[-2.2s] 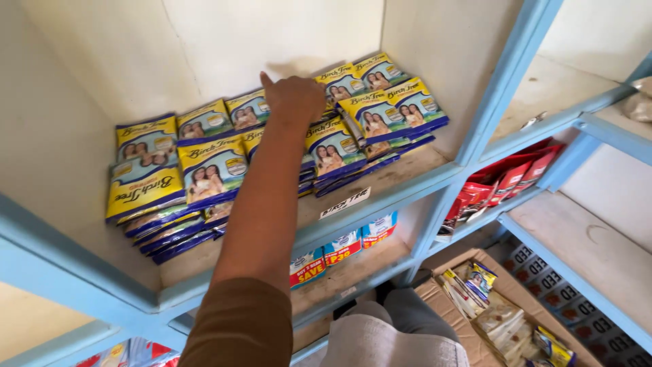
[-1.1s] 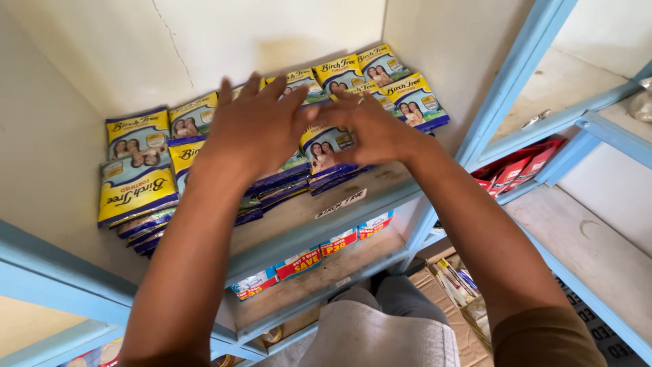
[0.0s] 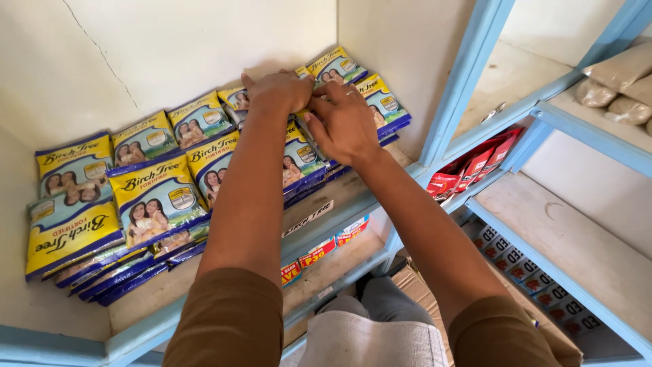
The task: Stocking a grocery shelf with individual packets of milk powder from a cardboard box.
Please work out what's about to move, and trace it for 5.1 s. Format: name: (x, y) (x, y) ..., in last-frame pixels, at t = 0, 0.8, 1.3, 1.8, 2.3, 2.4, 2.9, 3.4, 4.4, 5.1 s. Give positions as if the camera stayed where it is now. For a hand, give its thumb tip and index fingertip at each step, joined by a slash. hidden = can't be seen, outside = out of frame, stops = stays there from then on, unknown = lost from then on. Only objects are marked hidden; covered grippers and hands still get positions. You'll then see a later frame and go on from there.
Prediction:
bunch of yellow and blue Birch Tree milk packets: (451, 249) (451, 249) (451, 249) (451, 249) (451, 249) (451, 249) (451, 249) (451, 249) (451, 249) (463, 234)
left hand: (309, 73)/(292, 75) (346, 59)/(340, 60) (350, 69)/(338, 53) (358, 71)/(342, 49) (325, 95)/(311, 83) (334, 128)/(339, 87) (288, 146)/(301, 86) (226, 289)/(229, 271) (445, 229)/(448, 214) (437, 207)/(442, 205)
right hand: (309, 117)/(309, 106) (332, 137)/(335, 105) (330, 130)/(336, 102) (329, 158)/(352, 89) (330, 159)/(355, 87) (333, 158)/(357, 87) (335, 163)/(364, 90) (387, 165)/(396, 165) (481, 343)/(477, 343) (440, 239)/(446, 232)

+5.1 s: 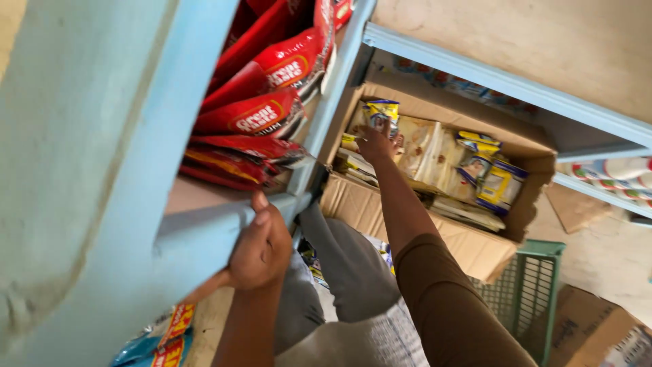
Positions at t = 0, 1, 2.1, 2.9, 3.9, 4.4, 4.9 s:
bunch of yellow and blue Birch Tree milk packets: (381, 116) hidden hidden hidden outside outside outside
left hand: (265, 206)/(260, 214) outside outside outside outside outside outside
right hand: (355, 142)/(360, 126) (392, 358)/(373, 334) outside outside outside outside (13, 345)/outside

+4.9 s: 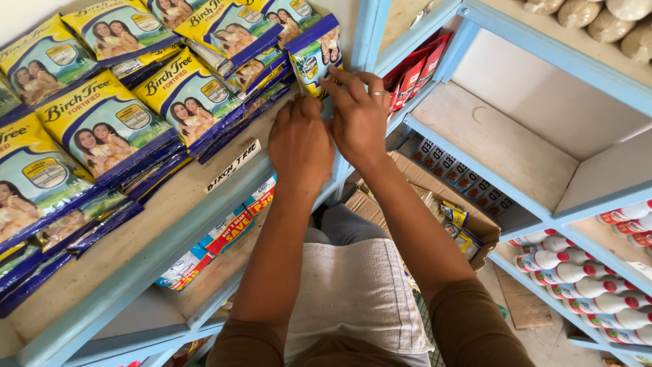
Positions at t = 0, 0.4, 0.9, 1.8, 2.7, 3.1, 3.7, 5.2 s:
bunch of yellow and blue Birch Tree milk packets: (315, 57) (326, 59) (361, 52) (323, 67) (319, 54) (323, 52) (313, 59) (318, 59)
left hand: (327, 121)/(318, 108) (337, 120)/(331, 106) (345, 31)/(345, 18) (316, 97)/(284, 56) (315, 86)/(299, 54) (315, 96)/(301, 53) (292, 144)/(304, 116) (306, 94)/(278, 32)
right hand: (336, 101)/(325, 80) (367, 116)/(357, 96) (366, 169)/(361, 161) (330, 77)/(349, 38) (316, 73)/(328, 27) (321, 93)/(323, 51) (328, 93)/(318, 53) (324, 61)/(327, 20)

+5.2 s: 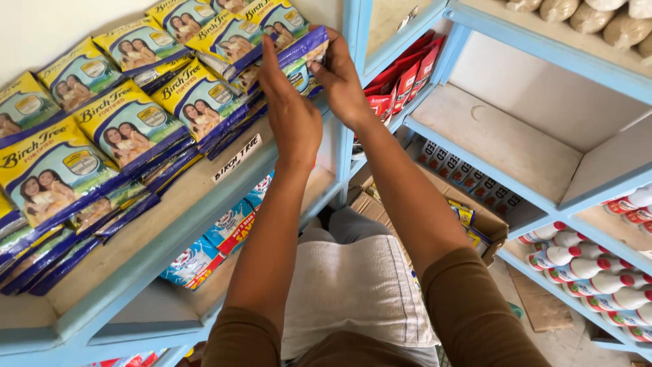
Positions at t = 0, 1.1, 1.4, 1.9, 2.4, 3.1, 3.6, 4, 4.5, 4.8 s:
bunch of yellow and blue Birch Tree milk packets: (303, 63) (304, 52) (297, 61) (323, 79) stops
bunch of yellow and blue Birch Tree milk packets: (476, 240) (476, 240) (476, 240) (476, 240) (476, 240) (476, 240) (476, 240) (476, 240) (476, 240) (474, 196)
left hand: (294, 96)/(263, 40) (299, 94)/(300, 79) (254, 102)/(239, 28) (222, 114)/(209, 58) (216, 139)/(180, 98) (203, 132)/(177, 82) (341, 220)/(344, 212) (405, 278)/(406, 269) (404, 252)/(408, 245) (402, 252)/(406, 246)
right hand: (310, 65)/(310, 27) (314, 80)/(308, 42) (267, 100)/(273, 43) (249, 72)/(240, 36) (253, 92)/(221, 48) (277, 102)/(246, 51) (417, 250)/(434, 234) (415, 251)/(418, 243) (435, 222)/(447, 217) (442, 221)/(454, 226)

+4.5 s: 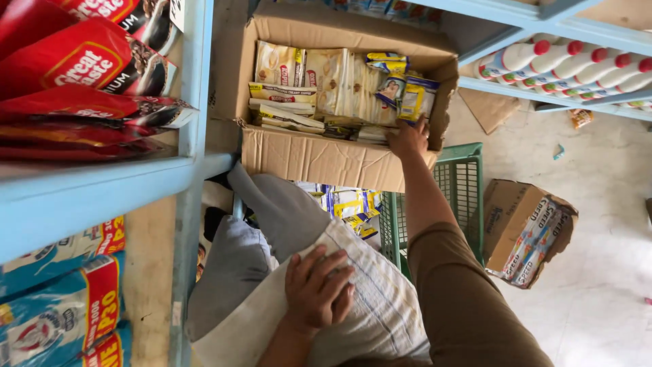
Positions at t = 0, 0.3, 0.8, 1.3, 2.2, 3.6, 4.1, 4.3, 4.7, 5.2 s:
bunch of yellow and blue Birch Tree milk packets: (416, 100) (427, 101) (439, 148) (387, 353) outside outside outside outside outside outside
left hand: (349, 283)/(351, 269) (347, 280)/(348, 267) (347, 276)/(348, 261) outside/(343, 334) outside outside unknown
right hand: (384, 134)/(397, 116) (392, 125)/(409, 121) (456, 154)/(488, 137) (387, 289)/(377, 280) (271, 339)/(238, 350) outside/(231, 361) unknown

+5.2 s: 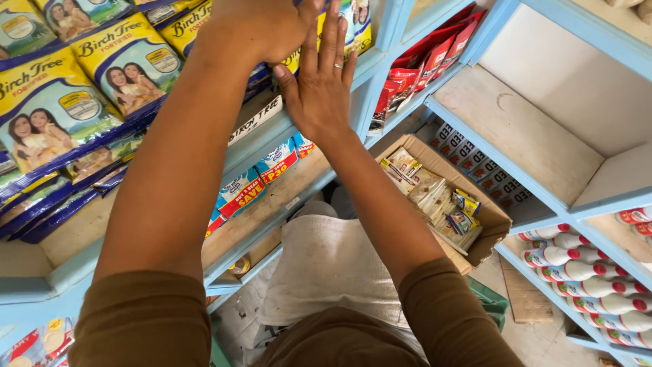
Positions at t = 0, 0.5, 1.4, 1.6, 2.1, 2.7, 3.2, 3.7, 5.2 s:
small bunch of yellow and blue Birch Tree milk packets: (463, 211) (463, 211) (463, 211) (463, 211) (463, 211) (463, 211) (467, 192) (467, 193) (367, 236)
left hand: outside/(298, 7) (323, 30)/(318, 6) (233, 141)/(227, 131) (238, 148)/(224, 124) (389, 259)/(394, 246) (378, 154)/(345, 133) (377, 114)/(339, 114) (370, 114)/(335, 108) (354, 260)/(339, 239)
right hand: (275, 64)/(315, 11) (355, 69)/(390, 34) (294, 147)/(290, 126) (361, 172)/(358, 158) (431, 275)/(436, 268) (448, 243)/(457, 239) (457, 212)/(460, 203) (457, 210)/(458, 212) (381, 240)/(386, 227)

